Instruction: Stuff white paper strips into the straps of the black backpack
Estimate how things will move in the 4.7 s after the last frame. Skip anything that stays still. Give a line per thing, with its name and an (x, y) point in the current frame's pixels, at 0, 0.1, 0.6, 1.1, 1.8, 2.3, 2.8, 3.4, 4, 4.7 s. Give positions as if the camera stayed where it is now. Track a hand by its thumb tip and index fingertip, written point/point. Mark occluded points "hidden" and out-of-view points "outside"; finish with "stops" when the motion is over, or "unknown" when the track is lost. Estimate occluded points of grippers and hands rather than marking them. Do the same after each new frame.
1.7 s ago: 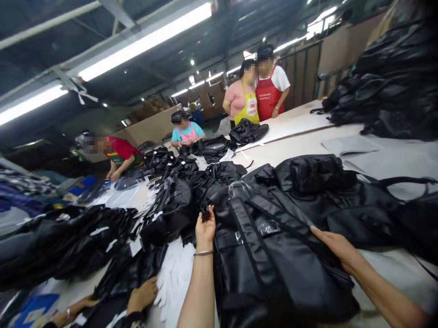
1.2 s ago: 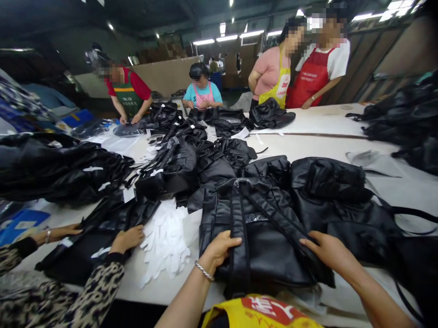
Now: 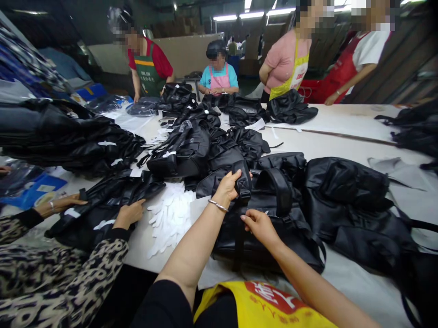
black backpack: (267, 226) (267, 225) (258, 227) (258, 224) (258, 224) (257, 227) stops
left hand: (241, 170)/(245, 171) (242, 170)/(244, 170) (242, 176)/(241, 166) (239, 167)/(238, 162) (240, 165)/(240, 165) (241, 163)/(242, 162) (243, 160)/(245, 162) (244, 156)/(245, 158) (245, 151)/(248, 158) (236, 198)/(235, 202)
right hand: (241, 215)/(244, 221) (241, 212)/(242, 212) (233, 201)/(236, 203) (231, 196)/(233, 197) (234, 193)/(237, 196) (233, 194)/(236, 199) (236, 187)/(240, 189) (230, 193)/(236, 202) (241, 171)/(242, 171) (258, 158)/(264, 166)

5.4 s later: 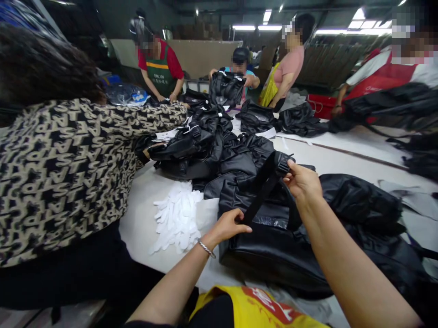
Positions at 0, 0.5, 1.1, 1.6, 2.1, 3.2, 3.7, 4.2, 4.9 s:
black backpack: (274, 239) (276, 240) (272, 236) (279, 240) (277, 244) (270, 230) (264, 222) (258, 215) (269, 229)
left hand: (250, 230)/(243, 221) (242, 217)/(238, 214) (251, 209)/(267, 217) (252, 218)/(270, 235) (258, 232)/(253, 235) (245, 242)/(244, 243) unknown
right hand: (288, 163)/(291, 167) (288, 166)/(292, 172) (281, 228)/(280, 239) (267, 273)/(262, 276) (251, 281)/(252, 288) (245, 251)/(254, 261) (192, 223)/(187, 225) (190, 221)/(191, 224) (233, 197)/(234, 198)

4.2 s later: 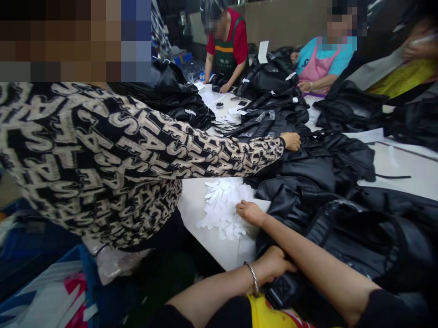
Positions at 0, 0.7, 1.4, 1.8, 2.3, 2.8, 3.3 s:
black backpack: (346, 251) (370, 282) (396, 289) (387, 288) (385, 285) (385, 287) (378, 286)
white serrated paper strip: hidden (316, 213) (319, 282) (306, 268) (302, 251) (304, 257) (291, 246)
left hand: (303, 272)/(301, 266) (306, 266)/(302, 265) (301, 236)/(299, 233) (300, 237)/(298, 235) (297, 244)/(277, 216) (297, 249)/(290, 237) (288, 247)/(287, 238)
right hand: (240, 213)/(240, 217) (316, 215)/(314, 215) (307, 271)/(303, 262) (293, 250)/(290, 250) (298, 249)/(298, 254) (301, 253)/(301, 260) (297, 247)/(295, 248)

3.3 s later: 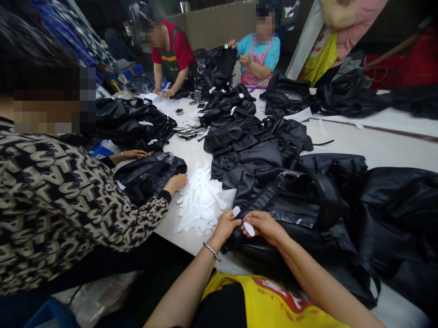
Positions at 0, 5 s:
left hand: (243, 223)/(243, 217) (243, 207)/(243, 211)

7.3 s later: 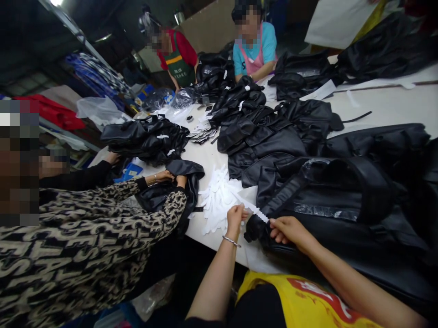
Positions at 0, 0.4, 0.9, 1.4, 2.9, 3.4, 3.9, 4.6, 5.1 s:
black backpack: (332, 219) (332, 219) (332, 219) (342, 225) (381, 239) (381, 241) (395, 244) (412, 251) (416, 245)
white serrated paper strip: hidden hidden (353, 243) outside outside outside outside outside outside
left hand: (244, 204)/(245, 210) (237, 194)/(238, 199) (347, 234)/(337, 236) (431, 196)/(405, 197) outside outside outside outside outside
right hand: (271, 221)/(272, 229) (278, 225)/(277, 229) (372, 238)/(345, 223) outside outside outside outside outside outside

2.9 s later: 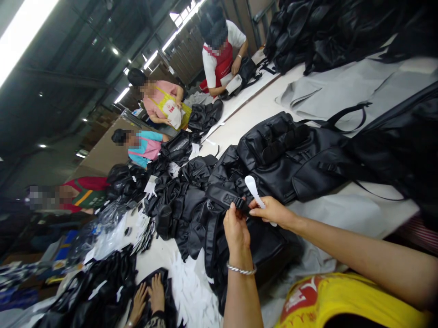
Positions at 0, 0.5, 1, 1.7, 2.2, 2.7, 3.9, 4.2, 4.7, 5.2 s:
black backpack: (250, 241) (250, 243) (251, 243) (250, 246) (246, 243) (245, 245) (245, 253) (247, 253) (248, 253) (246, 244)
white serrated paper strip: (260, 201) (259, 200) (254, 195) (239, 188) (238, 192) (227, 195) (298, 223) (303, 232) (310, 249) (290, 245)
left hand: (235, 205)/(241, 203) (236, 208)/(240, 208) (228, 204)/(234, 203) (214, 199)/(223, 194) (209, 195)/(210, 195) (199, 193)/(201, 193) (251, 223)/(253, 223) (248, 231)/(251, 227) (269, 256)/(280, 256) (253, 260)/(255, 258)
right hand: (250, 212)/(250, 210) (248, 209)/(248, 209) (244, 205)/(242, 206) (233, 201)/(232, 202) (230, 206)/(232, 206) (226, 210)/(235, 212) (282, 233)/(301, 237) (286, 246)/(295, 244) (295, 265)/(296, 260) (293, 257)/(290, 258)

